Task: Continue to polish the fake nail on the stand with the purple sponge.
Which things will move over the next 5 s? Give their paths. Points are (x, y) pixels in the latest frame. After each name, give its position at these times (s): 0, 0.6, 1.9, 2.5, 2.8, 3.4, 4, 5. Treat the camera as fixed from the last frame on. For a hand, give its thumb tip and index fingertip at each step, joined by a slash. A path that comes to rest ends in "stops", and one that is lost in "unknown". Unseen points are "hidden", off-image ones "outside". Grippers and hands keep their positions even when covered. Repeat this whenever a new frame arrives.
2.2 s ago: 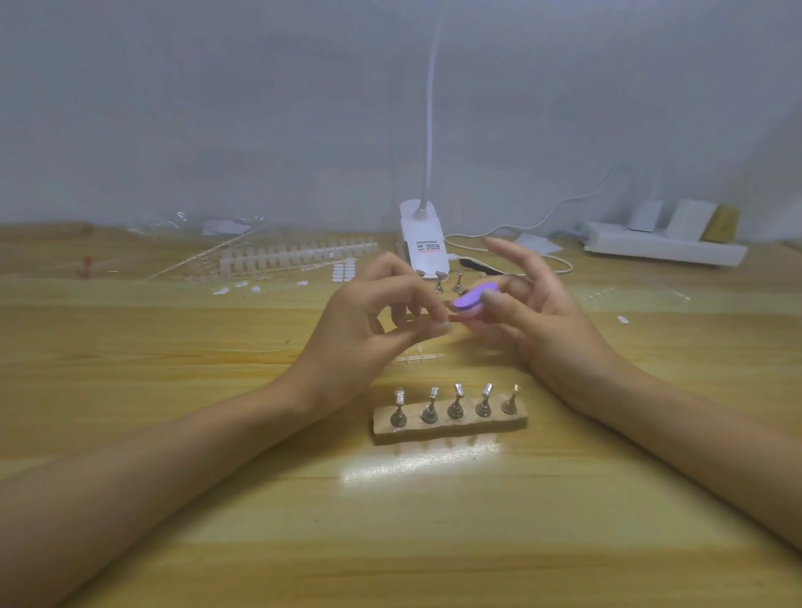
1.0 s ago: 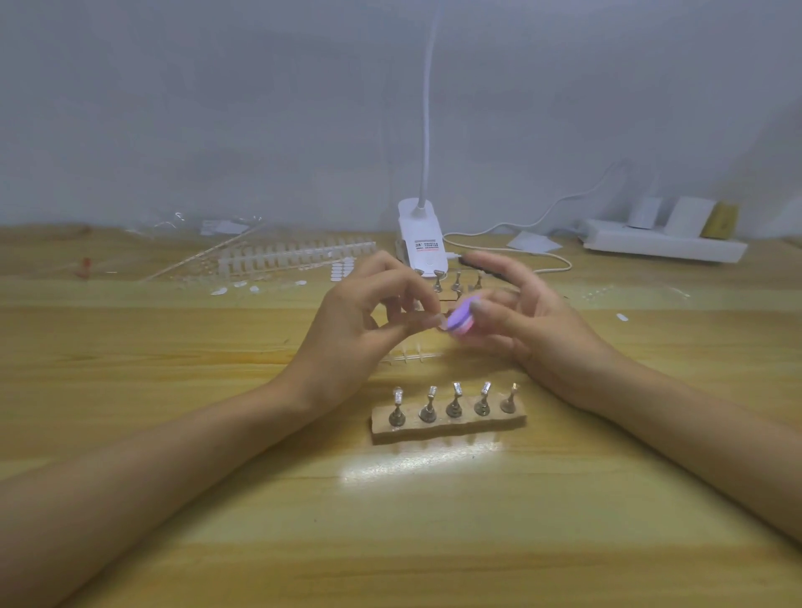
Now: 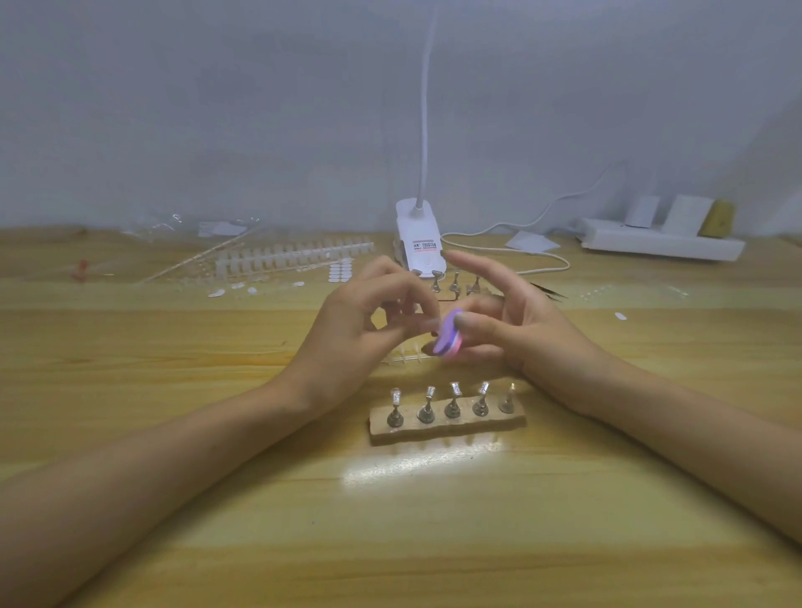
purple buffing sponge: (447, 333) (459, 311) (478, 301) (476, 353) stops
clear fake nail: (437, 322) (441, 320) (442, 314) (437, 306) (444, 304) (392, 399) (392, 401) (388, 382)
left hand: (440, 320)/(438, 318) (448, 323)/(441, 320) (446, 321)/(438, 320) (452, 310)/(441, 318) (452, 297)/(443, 316) (412, 415)/(427, 311) (408, 410)/(411, 301) (416, 444)/(428, 305)
right hand: (456, 315)/(448, 253) (467, 306)/(462, 245) (486, 297)/(475, 251) (442, 321)/(439, 300) (436, 334)/(435, 299) (386, 417)/(394, 390) (380, 421)/(390, 396) (420, 293)/(458, 308)

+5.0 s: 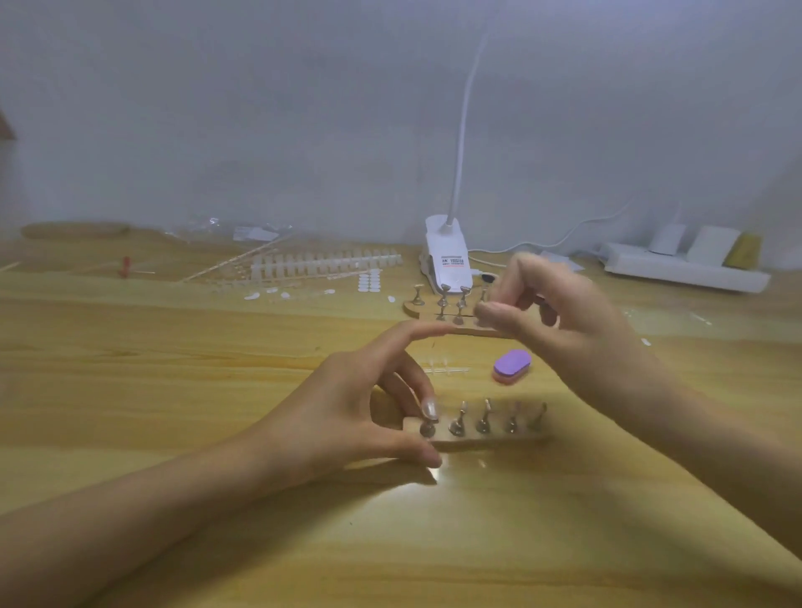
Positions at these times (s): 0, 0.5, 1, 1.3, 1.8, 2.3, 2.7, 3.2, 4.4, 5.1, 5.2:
purple buffing sponge: (511, 365) (511, 365) hidden hidden hidden (538, 358) (496, 360) (487, 368) (484, 366) (486, 364) (505, 338)
clear fake nail: hidden hidden (458, 364) (455, 357) (446, 336) (460, 337) (469, 342) (477, 344) stops
clear plastic strip of nail tips: (445, 369) (432, 369) (456, 375) (456, 372) (458, 355) (464, 356) (464, 356) hidden hidden hidden hidden
left hand: (449, 456)/(466, 322) (421, 332)/(428, 335) (464, 373)/(456, 352) (457, 357)/(452, 354) (447, 340)/(438, 339) (459, 335)/(458, 338) (470, 345)/(462, 344) (481, 349)/(469, 348) (477, 346)/(475, 344) stops
right hand: (462, 311)/(497, 327) (487, 371)/(463, 371) (501, 373)/(471, 373) (502, 376)/(469, 373) (509, 361)/(486, 357) (525, 365)/(510, 353) (481, 376)/(489, 335) (480, 364)/(487, 353) (484, 356)/(497, 344) (487, 354)/(497, 343) (500, 334)/(507, 330)

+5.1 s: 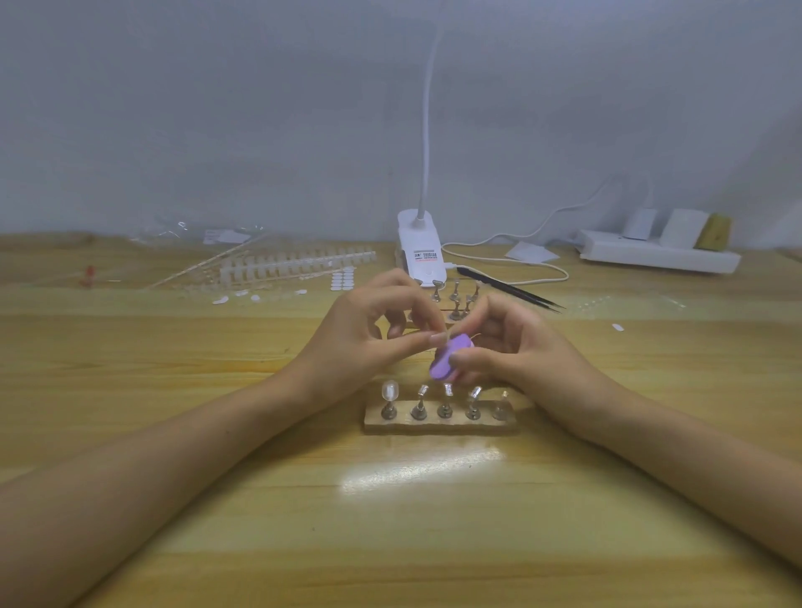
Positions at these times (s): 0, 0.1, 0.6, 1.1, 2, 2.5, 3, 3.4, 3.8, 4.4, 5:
purple buffing sponge: (450, 357) (468, 329) (454, 350) (461, 341) (458, 346) (453, 356) (451, 358) (467, 330) (462, 342) stops
right hand: (454, 347)/(466, 335) (466, 326)/(476, 322) (449, 352)/(466, 337) (457, 344)/(471, 331) (458, 336)/(467, 333) (453, 339)/(458, 340) (452, 341)/(456, 342) (475, 316)/(472, 321) (466, 325)/(463, 326) stops

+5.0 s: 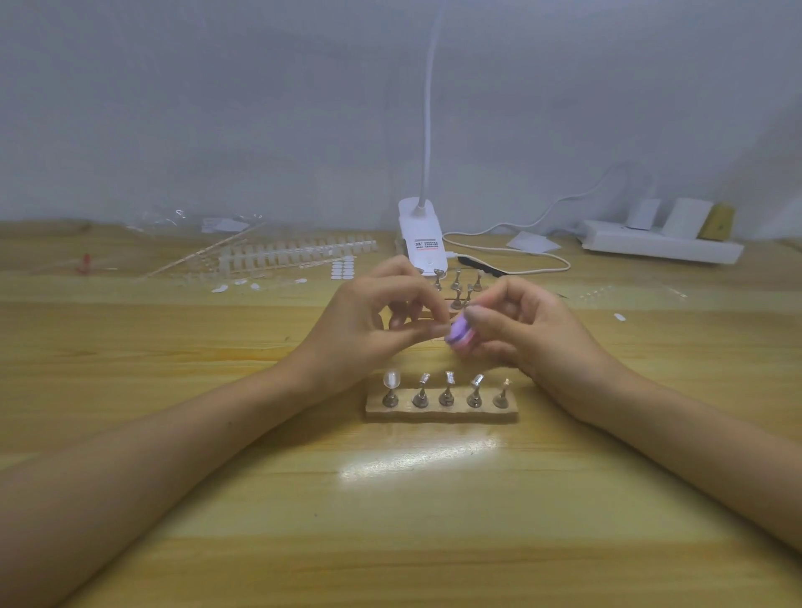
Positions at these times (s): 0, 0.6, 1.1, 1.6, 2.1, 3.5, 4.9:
purple buffing sponge: (460, 330) (448, 351) (451, 338) (459, 330) (461, 327) (462, 323) (449, 352)
right hand: (465, 317)/(468, 316) (451, 333)/(463, 327) (457, 325)/(464, 321) (465, 317)/(473, 315) (466, 321)/(474, 316) (465, 317)/(473, 313) (457, 330)/(459, 328)

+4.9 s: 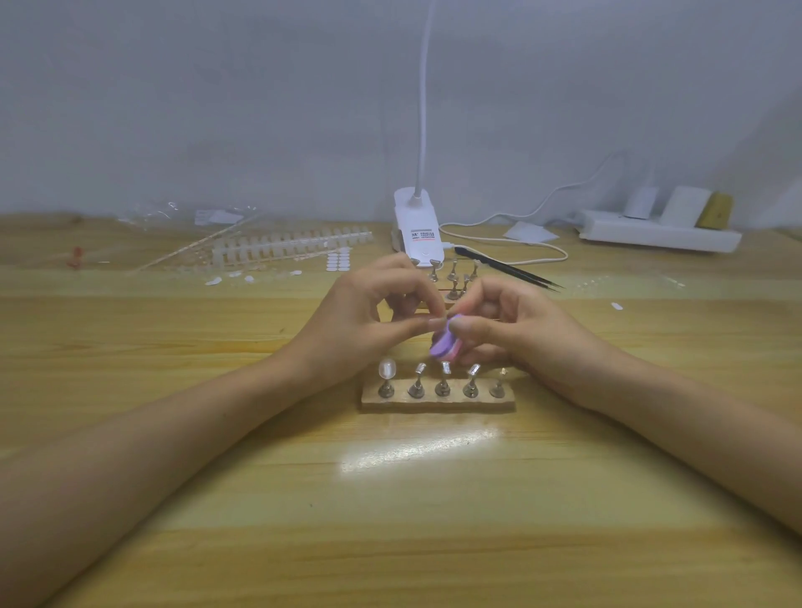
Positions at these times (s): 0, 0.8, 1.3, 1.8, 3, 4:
purple buffing sponge: (445, 342) (476, 344) stops
clear fake nail: (445, 320) (436, 310) (456, 279) (425, 369) (410, 366) (416, 367)
left hand: (441, 322)/(439, 319) (442, 310)/(437, 312) (467, 278)/(458, 300) (429, 387)/(451, 320) (423, 379)/(427, 308) (403, 276)/(421, 274)
right hand: (453, 320)/(455, 318) (468, 337)/(468, 316) (459, 291)/(461, 275) (426, 364)/(432, 347) (406, 373)/(411, 367) (500, 266)/(499, 253)

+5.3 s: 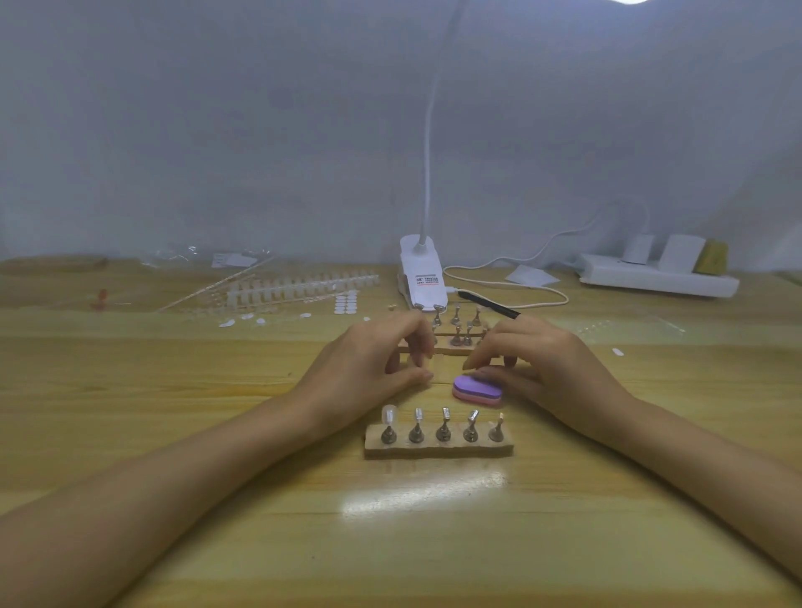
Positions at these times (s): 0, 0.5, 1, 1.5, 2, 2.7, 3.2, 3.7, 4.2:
purple buffing sponge: (477, 390) (477, 390) (477, 390) (477, 390) (477, 390) (460, 366) (462, 353) (480, 337) (473, 350)
clear fake nail: (430, 371) (441, 362) (450, 356) (446, 346) (442, 343) (450, 354) (450, 345) (453, 348) (454, 351)
clear plastic strip of nail tips: (441, 380) (454, 369) (458, 360) (455, 358) (441, 374) stops
left hand: (433, 380)/(429, 358) (438, 366)/(437, 355) (449, 354)/(441, 353) (444, 349)/(433, 350) (441, 332)/(435, 338) (450, 351)/(444, 351) (449, 344)/(441, 344) (450, 351)/(447, 348) (451, 353)/(446, 350)
right hand: (475, 374)/(474, 370) (474, 370)/(478, 372) (467, 359)/(482, 364) (468, 355)/(488, 356) (476, 349)/(487, 354) (466, 377)/(463, 356) (469, 355)/(457, 337) (478, 349)/(479, 331) (475, 354)/(485, 338)

